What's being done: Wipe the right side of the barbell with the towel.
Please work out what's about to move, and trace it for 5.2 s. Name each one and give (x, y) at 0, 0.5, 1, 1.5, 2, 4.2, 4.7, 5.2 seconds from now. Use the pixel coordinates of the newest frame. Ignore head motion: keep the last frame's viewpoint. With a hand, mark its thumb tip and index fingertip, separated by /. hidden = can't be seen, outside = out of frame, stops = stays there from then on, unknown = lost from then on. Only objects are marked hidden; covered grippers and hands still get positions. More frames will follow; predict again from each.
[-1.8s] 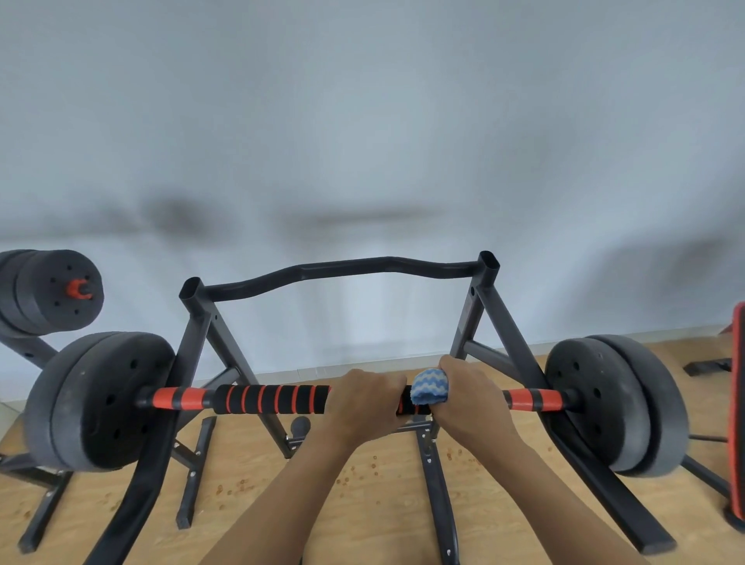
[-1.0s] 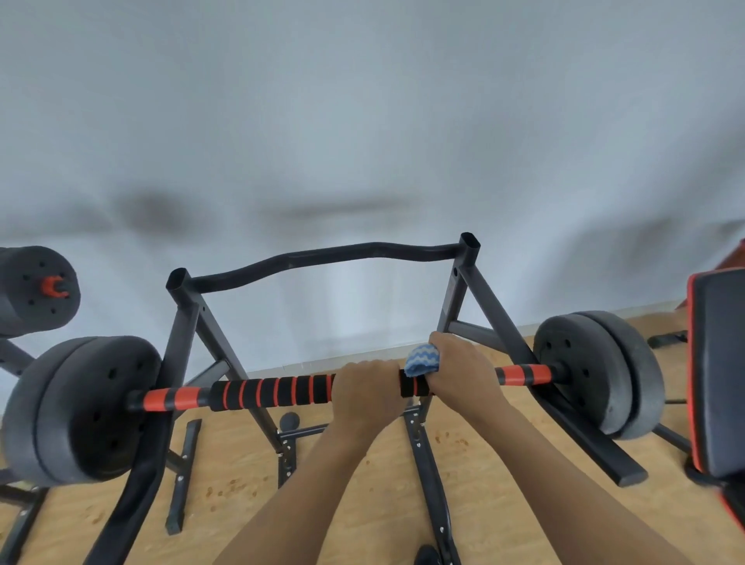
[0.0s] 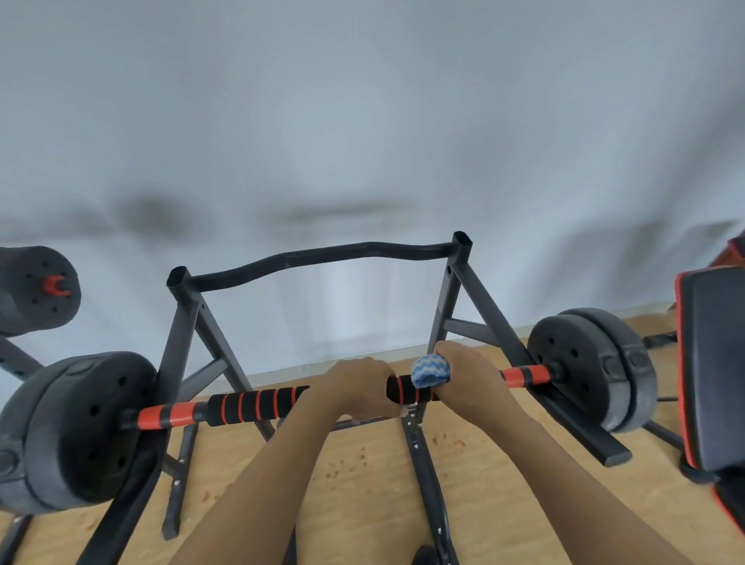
blue and white patterned towel: (430, 370) (428, 374) (424, 369) (429, 377) (434, 370) (456, 383) (457, 390) (451, 383)
barbell with red and black grip: (355, 395) (354, 402) (350, 402) (353, 413) (352, 414) hidden (351, 386) (347, 383)
left hand: (403, 406)/(385, 395) (371, 406)/(380, 401) (400, 405)/(388, 402) (400, 406)/(398, 399) (403, 414)/(399, 409) unknown
right hand: (432, 379)/(437, 366) (435, 379)/(434, 370) (430, 374)/(431, 364) (433, 382)/(434, 369) (436, 377)/(437, 373) (470, 389)/(445, 371) (447, 395)/(437, 371) (456, 391)/(439, 365)

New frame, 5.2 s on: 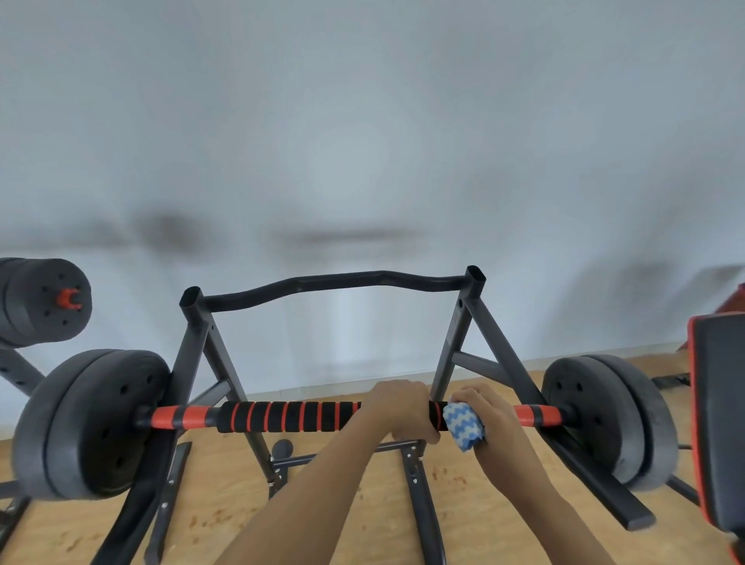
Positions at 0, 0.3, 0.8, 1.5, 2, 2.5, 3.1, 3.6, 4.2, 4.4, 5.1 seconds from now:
blue and white patterned towel: (463, 425) (464, 421) (464, 419) (460, 406) (460, 407) (461, 404) (463, 411) (461, 402) (481, 384) (471, 388) (469, 395)
barbell with red and black grip: (355, 417) (356, 417) (356, 415) (358, 415) (357, 418) (360, 414) (368, 411) (368, 402) (371, 405) (367, 404) (362, 399)
left hand: (436, 433)/(416, 421) (438, 436)/(424, 425) (439, 423)/(419, 411) (467, 428)/(429, 410) (461, 429)/(429, 412) (438, 421)/(424, 414) (425, 416)/(427, 416) (442, 411)/(424, 407) (445, 407)/(433, 400) (440, 394)/(431, 389) (453, 396)/(439, 392)
right hand: (468, 434)/(452, 405) (465, 424)/(449, 405) (479, 422)/(450, 398) (463, 413)/(459, 387) (471, 412)/(459, 399) (477, 411)/(465, 395) (482, 419)/(458, 389) (477, 408)/(454, 379) (491, 387)/(478, 381) (497, 398)/(485, 393) (474, 395)/(461, 367)

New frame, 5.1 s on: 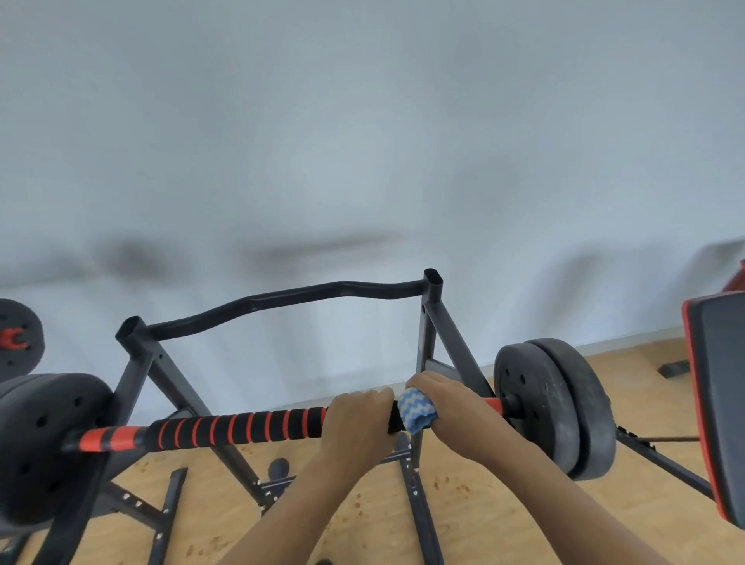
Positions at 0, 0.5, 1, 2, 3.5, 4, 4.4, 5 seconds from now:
blue and white patterned towel: (416, 410) (420, 412) (416, 411) (464, 363) (428, 380) (442, 366) (442, 358) (478, 353)
barbell with red and black grip: (300, 424) (301, 418) (302, 413) (295, 405) (289, 396) (289, 388) (296, 383) (294, 378)
left hand: (400, 412)/(386, 409) (396, 433)/(387, 422) (390, 417)/(384, 415) (404, 413)/(397, 396) (405, 399)/(399, 397) (404, 394)/(397, 381) (397, 391)/(391, 385) (398, 393)/(395, 380)
right hand: (420, 411)/(408, 380) (420, 411)/(405, 387) (431, 408)/(404, 389) (464, 361)/(458, 361) (433, 410)/(409, 372) (457, 388)/(439, 358) (458, 393)/(428, 352) (456, 377)/(451, 343)

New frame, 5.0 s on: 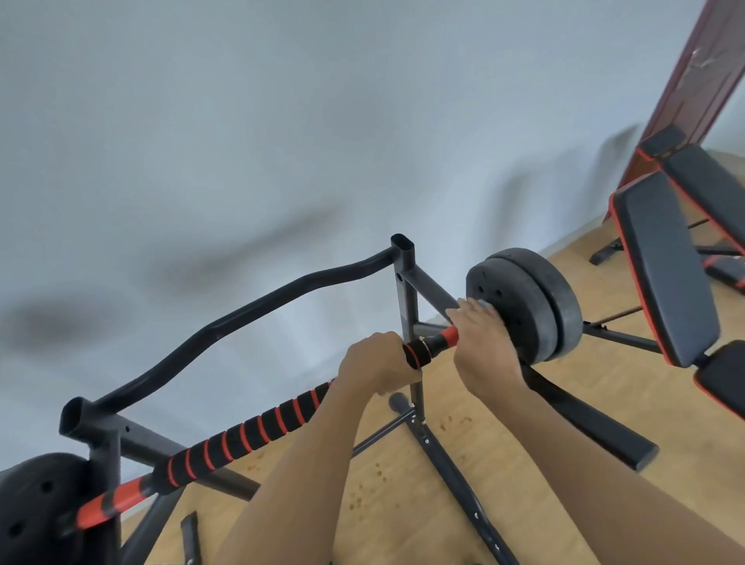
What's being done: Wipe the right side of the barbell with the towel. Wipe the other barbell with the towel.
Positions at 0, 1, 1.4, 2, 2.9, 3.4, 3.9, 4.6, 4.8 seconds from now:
blue and white patterned towel: (477, 308) (493, 357) (466, 358) (653, 375) hidden hidden hidden hidden hidden
barbell with red and black grip: (309, 404) (350, 421) (361, 424) (373, 414) hidden hidden hidden hidden hidden
left hand: (412, 374)/(403, 361) (427, 407)/(416, 375) (428, 430)/(417, 379) (528, 360)/(534, 311) unknown
right hand: (464, 338)/(447, 305) (447, 367)/(443, 368) (469, 363)/(465, 362) (682, 362)/(642, 330) unknown

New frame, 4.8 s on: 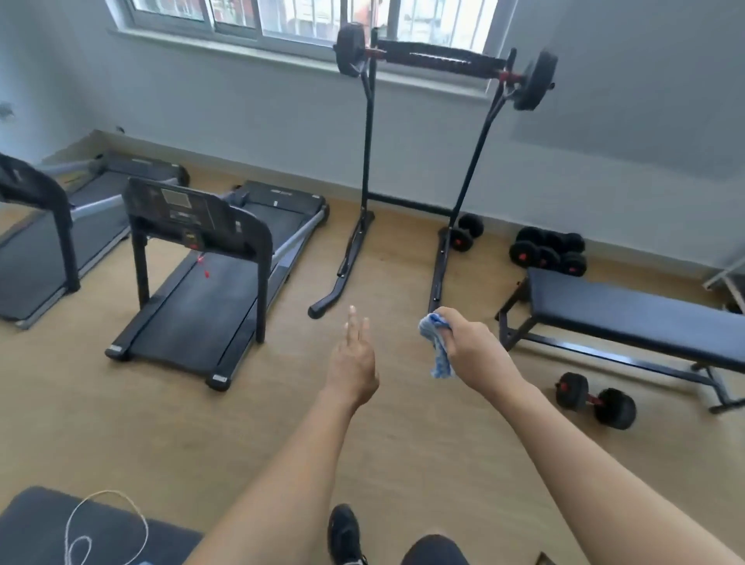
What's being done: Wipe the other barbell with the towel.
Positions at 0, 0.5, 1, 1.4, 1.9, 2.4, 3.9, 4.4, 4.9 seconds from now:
blue and white patterned towel: (438, 341) (450, 183) (392, 95) (389, 36) (373, 54) (372, 55) (368, 62) (372, 64) (364, 58)
left hand: (365, 364)/(361, 319) (391, 198)/(398, 169) (381, 108)/(378, 98) (386, 34)/(382, 35) (371, 66)/(375, 43) (367, 63)/(375, 52) (362, 70)/(374, 59) (367, 70)/(378, 55) (373, 72)/(384, 53)
right hand: (443, 324)/(435, 323) (459, 173)/(450, 172) (396, 88)/(392, 86) (388, 26)/(385, 26) (410, 61)/(410, 57) (413, 62)/(413, 63) (410, 67)/(416, 62) (409, 68)/(414, 63) (394, 60)/(405, 69)

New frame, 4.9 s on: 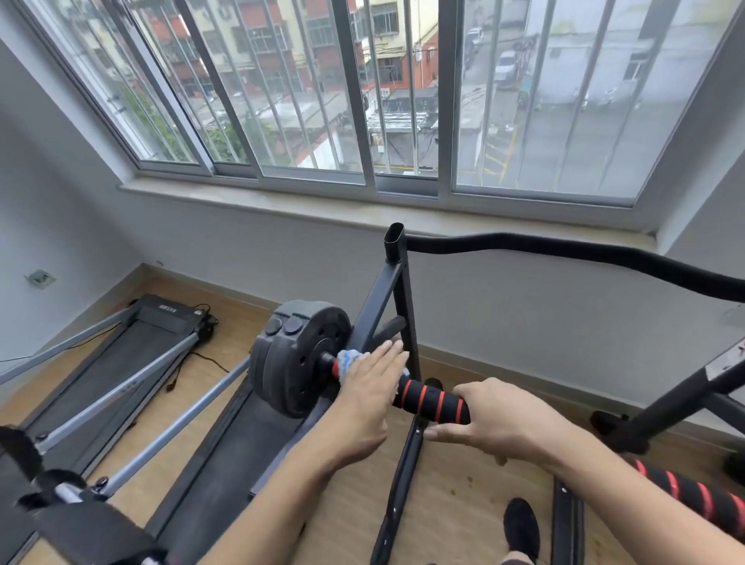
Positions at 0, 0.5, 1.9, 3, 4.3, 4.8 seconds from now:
blue and white patterned towel: (354, 363) (345, 378) (421, 383) (421, 374) (426, 359) (419, 384)
barbell with red and black grip: (556, 443) (553, 463) (557, 454) (544, 439) (552, 442) (542, 450)
left hand: (378, 396)/(406, 340) (355, 405)/(380, 351) (386, 350)/(385, 387) (396, 318)/(387, 347) (394, 327)/(382, 367) (382, 352)/(385, 378)
right hand: (422, 433)/(463, 419) (437, 438)/(461, 415) (414, 379)/(413, 378) (429, 372)/(412, 367) (416, 362)/(419, 364) (410, 387)/(413, 382)

